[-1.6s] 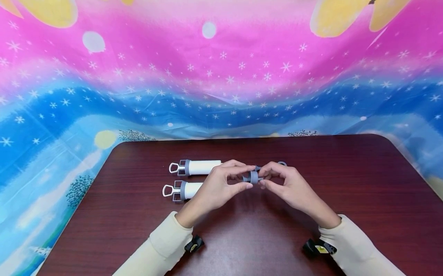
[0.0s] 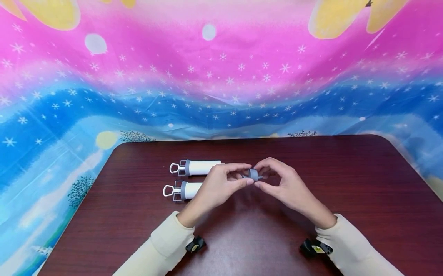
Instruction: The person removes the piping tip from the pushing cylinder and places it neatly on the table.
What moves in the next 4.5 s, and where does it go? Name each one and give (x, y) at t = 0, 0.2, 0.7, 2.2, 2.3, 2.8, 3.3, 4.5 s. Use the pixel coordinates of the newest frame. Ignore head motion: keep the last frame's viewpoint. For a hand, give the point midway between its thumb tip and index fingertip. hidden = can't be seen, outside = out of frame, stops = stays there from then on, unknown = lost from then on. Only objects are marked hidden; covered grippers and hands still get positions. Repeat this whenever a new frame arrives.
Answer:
gray coupler ring: (253, 175) (254, 175) (261, 174) (285, 186) (285, 187) (286, 189) stops
long gray piping tip: (246, 176) (247, 176) (250, 177) (266, 193) stops
left hand: (255, 175) (255, 175) (252, 175) (267, 194) stops
right hand: (257, 177) (257, 177) (264, 175) (287, 186) (287, 186) (288, 189) stops

